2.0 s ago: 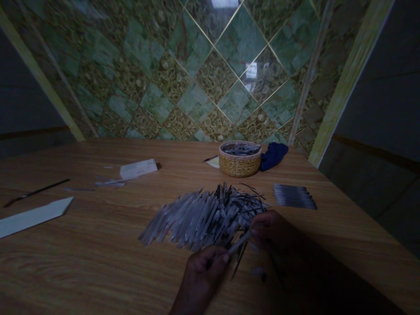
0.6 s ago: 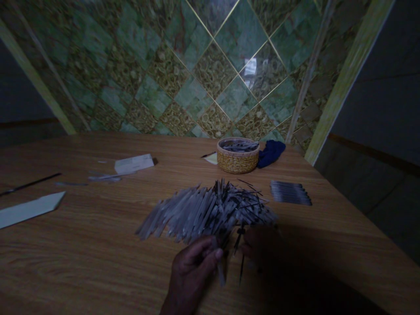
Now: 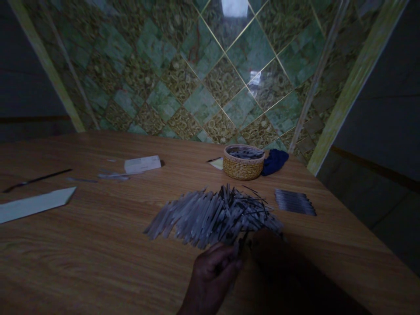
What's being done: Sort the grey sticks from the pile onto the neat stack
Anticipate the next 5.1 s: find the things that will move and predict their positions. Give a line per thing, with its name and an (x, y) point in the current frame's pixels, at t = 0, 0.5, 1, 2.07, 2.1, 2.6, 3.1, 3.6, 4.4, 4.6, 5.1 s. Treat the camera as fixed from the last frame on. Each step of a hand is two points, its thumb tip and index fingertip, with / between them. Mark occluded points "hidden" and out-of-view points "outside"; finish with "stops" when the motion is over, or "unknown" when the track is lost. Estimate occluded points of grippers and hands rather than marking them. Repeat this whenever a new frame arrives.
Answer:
grey translucent stick (pen barrel): (235, 257) (237, 252) (239, 252) (243, 256) (243, 256) (242, 252) (243, 253) (238, 257) (241, 249) stops
left hand: (238, 262)/(234, 275) (240, 261)/(240, 271) (242, 261)/(240, 273) (244, 262)/(243, 274) (244, 263)/(244, 274) (244, 262)/(242, 270) (244, 264)/(241, 275) stops
right hand: (251, 250)/(252, 255) (259, 250)/(256, 254) (254, 213)/(258, 220) (254, 229)/(259, 235) (253, 231)/(258, 237) (274, 271)/(267, 273) (273, 275)/(266, 278) (254, 245)/(254, 239) (250, 222)/(247, 221) (249, 227)/(245, 226) (246, 229)/(243, 227)

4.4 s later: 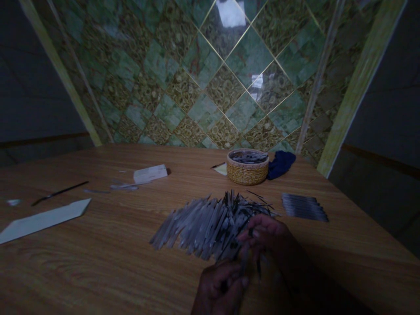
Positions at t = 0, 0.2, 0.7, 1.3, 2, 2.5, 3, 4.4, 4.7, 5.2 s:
grey translucent stick (pen barrel): (244, 261) (245, 260) (245, 261) (246, 261) (254, 278) (252, 280) (251, 276) (249, 273) stops
left hand: (245, 281)/(245, 292) (246, 280)/(247, 290) (244, 279)/(246, 290) (245, 281)/(248, 292) (250, 297)/(240, 311) (250, 299)/(237, 313) (245, 297)/(243, 308) (245, 292)/(236, 302) (246, 292)/(235, 302) (243, 289)/(236, 300)
right hand: (252, 232)/(250, 231) (251, 238)/(248, 236) (249, 240)/(247, 237) (251, 245)/(249, 244) (261, 266)/(264, 269) (260, 265)/(266, 271) (259, 265)/(260, 263) (256, 261)/(258, 259) (253, 250)/(265, 263) (254, 250)/(258, 256)

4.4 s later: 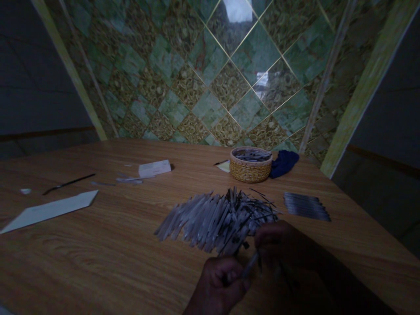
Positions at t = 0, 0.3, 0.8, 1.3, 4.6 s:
left hand: (246, 283)/(238, 292) (247, 283)/(236, 292) (244, 280)/(237, 290) (243, 273)/(239, 287) (245, 266)/(249, 269)
right hand: (257, 254)/(259, 252) (255, 244)/(266, 257) (256, 244)/(259, 250) (254, 240)/(262, 251) (285, 255)/(285, 264)

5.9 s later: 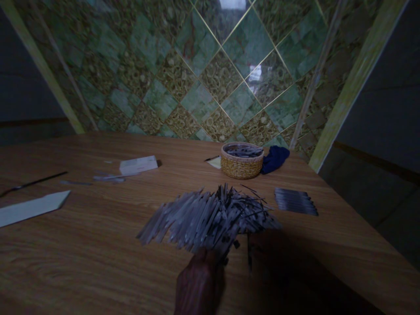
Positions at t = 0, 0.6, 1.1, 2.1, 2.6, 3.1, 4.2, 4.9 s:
grey translucent stick (pen barrel): (228, 244) (228, 244) (233, 248) (227, 263) (227, 261) (224, 259) (218, 258) (223, 262)
left hand: (215, 266)/(218, 265) (216, 264)/(218, 269) (229, 263)/(236, 261) (232, 264)/(230, 257) (233, 264)/(230, 261) (229, 258)/(225, 257) (218, 252)/(214, 251) (223, 258)/(221, 258)
right hand: (255, 250)/(254, 254) (254, 254)/(251, 258) (243, 235)/(244, 246) (252, 250)/(252, 251) (250, 262)/(250, 258) (269, 266)/(269, 265) (237, 285)/(237, 294) (234, 287)/(230, 291)

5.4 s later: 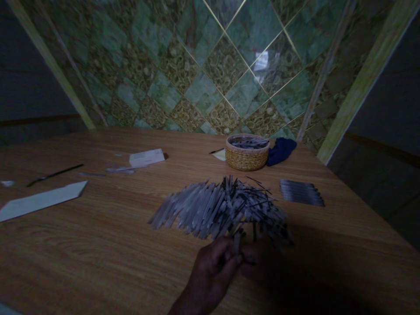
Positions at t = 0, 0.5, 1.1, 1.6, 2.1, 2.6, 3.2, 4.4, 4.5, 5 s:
grey translucent stick (pen barrel): (236, 249) (233, 252) hidden hidden (237, 248) (229, 251) (225, 249) stops
left hand: (240, 258)/(237, 269) (239, 261)/(242, 265) (243, 263)/(247, 273) (240, 264)/(245, 275) (240, 259)/(242, 268) (233, 248)/(236, 246) (231, 241)/(232, 245) (233, 241)/(231, 251) stops
right hand: (241, 268)/(246, 273) (236, 252)/(236, 254) (233, 246)/(237, 253) (230, 248)/(233, 254) (236, 236)/(233, 233) (265, 232)/(263, 233) (247, 234)/(246, 235) (249, 231)/(247, 231) (252, 230)/(252, 229) (253, 238)/(256, 233)

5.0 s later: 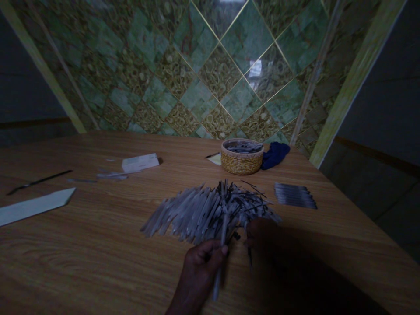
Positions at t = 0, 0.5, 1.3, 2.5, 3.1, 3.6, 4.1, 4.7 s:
grey translucent stick (pen barrel): (221, 256) (221, 256) (231, 262) (231, 245) (228, 248) (226, 251) (226, 252) (235, 246)
thin dark stick (pen refill): hidden (252, 239) (256, 203) hidden hidden hidden hidden hidden
left hand: (229, 248)/(227, 259) (229, 247)/(227, 258) (236, 265)/(234, 275) (231, 259)/(230, 270) (230, 258)/(232, 265) (230, 257)/(232, 263) (231, 257)/(227, 270) (236, 259)/(233, 273)
right hand: (249, 244)/(252, 238) (257, 231)/(258, 238) (256, 200)/(258, 208) (244, 224)/(243, 225) unknown

